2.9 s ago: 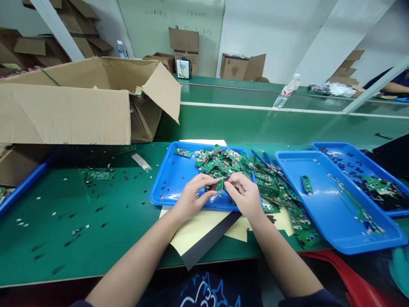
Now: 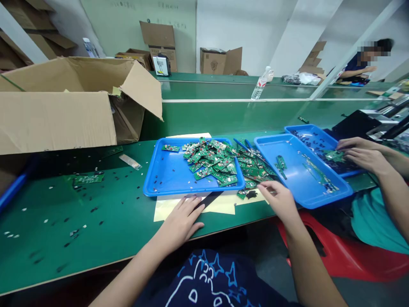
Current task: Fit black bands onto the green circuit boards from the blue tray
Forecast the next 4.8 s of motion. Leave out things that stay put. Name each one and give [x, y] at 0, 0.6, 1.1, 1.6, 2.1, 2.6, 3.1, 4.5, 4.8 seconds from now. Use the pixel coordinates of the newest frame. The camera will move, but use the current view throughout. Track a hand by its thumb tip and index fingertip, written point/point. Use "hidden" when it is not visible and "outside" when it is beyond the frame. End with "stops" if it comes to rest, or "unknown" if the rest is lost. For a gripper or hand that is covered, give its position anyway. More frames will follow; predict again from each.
black adhesive strips on yellow backing sheet: [206, 202] [195, 216] [191, 222] [198, 219] [197, 219] [193, 217] [201, 210] [189, 208] [189, 208]
short black band: [262, 183] [256, 194] hidden hidden hidden hidden hidden hidden hidden
long thin black band: hidden hidden hidden hidden hidden [306, 175] [259, 168] [210, 166] [211, 167]
left hand: [201, 222]/[207, 208] [180, 238]/[180, 217] [181, 234]/[179, 226] [177, 231]/[175, 234] [184, 244]/[184, 219] [176, 219]/[171, 210] [205, 197]/[201, 197] [202, 166]/[208, 165] [201, 165]/[210, 161]
right hand: [260, 186]/[260, 187] [256, 198]/[256, 195] [211, 219]/[205, 215] [174, 229]/[177, 231] [191, 223]/[189, 228] [316, 169]/[321, 174] [257, 172]/[257, 171] [203, 165]/[201, 170] [203, 164]/[202, 170]

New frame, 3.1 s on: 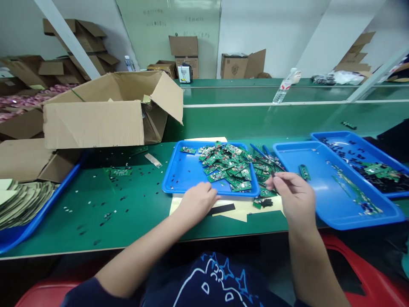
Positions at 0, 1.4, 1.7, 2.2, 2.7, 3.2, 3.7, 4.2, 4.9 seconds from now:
black adhesive strips on yellow backing sheet: [212, 211] [200, 205] stops
long thin black band: [275, 175] [224, 169] [225, 170] [224, 168] [224, 167] [225, 166] [224, 170] [223, 175] [231, 162]
small green circuit board: hidden [210, 177] [211, 177] [210, 175] [207, 173] [209, 175] [201, 164] [212, 164] [202, 157]
left hand: [218, 198]/[214, 198] [216, 168]/[222, 167] [215, 167]/[224, 164] [213, 163]/[214, 174] [208, 159]/[212, 168] [210, 163]/[212, 178] [201, 156]/[209, 160] [215, 171]/[221, 158] [202, 160]/[204, 151]
right hand: [273, 179]/[272, 178] [217, 167]/[215, 171] [217, 166]/[216, 172] [216, 165]/[215, 162] [216, 166]/[214, 170] [219, 162]/[217, 166] [227, 161]/[231, 144] [218, 164]/[220, 166] [228, 164]/[220, 149]

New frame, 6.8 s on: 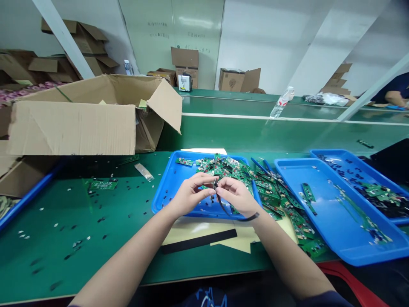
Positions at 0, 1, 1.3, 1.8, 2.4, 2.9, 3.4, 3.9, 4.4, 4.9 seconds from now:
long thin black band: [235, 217] [232, 206] [230, 200] [228, 198] [224, 174] [244, 180] [245, 210] [243, 205] [229, 171] [285, 144]
small green circuit board: [215, 183] [215, 189] [214, 193] [214, 183] [209, 178] [215, 181] [215, 183] [216, 185] [216, 182] [272, 165]
left hand: [216, 192]/[220, 180] [217, 189]/[221, 180] [218, 192]/[221, 187] [213, 189]/[219, 180] [209, 183]/[213, 173] [207, 189]/[217, 187] [205, 188]/[214, 184] [214, 189]/[220, 181] [220, 193]/[213, 179] [208, 188]/[207, 177]
right hand: [215, 190]/[220, 192] [219, 182]/[218, 176] [224, 181]/[217, 182] [222, 182]/[221, 182] [220, 189]/[215, 173] [234, 175]/[235, 159] [218, 189]/[218, 197] [215, 191]/[220, 199] [219, 185]/[225, 166] [269, 164]/[300, 144]

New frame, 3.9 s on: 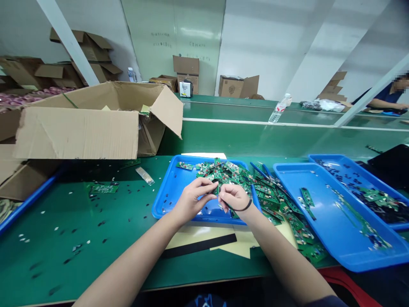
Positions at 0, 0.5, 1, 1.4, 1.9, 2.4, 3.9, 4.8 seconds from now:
long thin black band: [242, 209] [229, 175] [283, 149] [311, 169] [326, 167] [294, 157] [295, 175] [219, 171]
small green circuit board: [216, 189] [216, 186] [271, 170] hidden hidden hidden hidden [288, 182]
left hand: [214, 193]/[220, 185] [220, 197]/[213, 183] [209, 192]/[207, 181] [206, 194]/[208, 181] [206, 193]/[208, 179] [247, 198]/[243, 176] [208, 186]/[206, 179] [206, 184]/[207, 182]
right hand: [215, 195]/[220, 202] [219, 188]/[225, 170] [268, 169]/[298, 149] [298, 181]/[327, 168] [314, 170]/[344, 161] [297, 161]/[307, 141] [285, 179]/[308, 165] [209, 195]/[219, 166]

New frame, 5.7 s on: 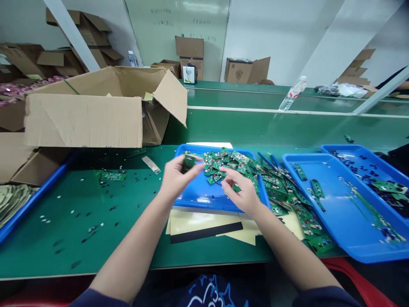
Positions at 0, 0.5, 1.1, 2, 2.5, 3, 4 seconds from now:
long thin black band: [214, 182] [207, 195] [225, 195] [230, 187] [226, 201] [236, 188] [235, 182]
small green circuit board: [189, 163] [203, 175] [213, 188] [217, 194] [214, 189] [219, 193] [221, 175]
left hand: [203, 166]/[200, 161] [220, 180]/[210, 185] [225, 176]/[221, 184] [223, 184]/[223, 196] [219, 176]/[218, 192] [224, 182]/[221, 203] [220, 180]/[226, 169]
right hand: [224, 183]/[217, 169] [220, 183]/[219, 162] [230, 176]/[231, 178] [225, 183]/[225, 188] [223, 184]/[227, 166] [229, 177]/[225, 180] [230, 178]/[226, 180]

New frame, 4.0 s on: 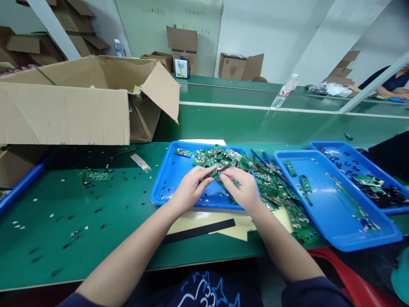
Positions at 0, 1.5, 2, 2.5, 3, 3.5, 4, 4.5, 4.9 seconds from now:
long thin black band: [228, 181] [241, 199] [242, 200] [240, 196] [237, 196] [229, 178] [228, 178] [224, 168] [240, 192]
small green circuit board: [214, 174] [212, 179] [214, 177] [215, 176] [217, 176] [221, 179] [220, 180] [216, 172] [218, 178]
left hand: [213, 178]/[219, 167] [206, 182]/[215, 180] [210, 180]/[216, 171] [216, 183]/[219, 170] [216, 185]/[221, 169] [219, 192]/[227, 175] [215, 185]/[226, 175] [210, 178]/[216, 167] [209, 180]/[219, 175]
right hand: [223, 176]/[219, 179] [226, 180]/[215, 193] [219, 184]/[220, 194] [217, 181]/[218, 182] [217, 180]/[220, 181] [228, 174]/[226, 176] [226, 176]/[226, 177] [224, 183]/[221, 168] [220, 183]/[222, 191]

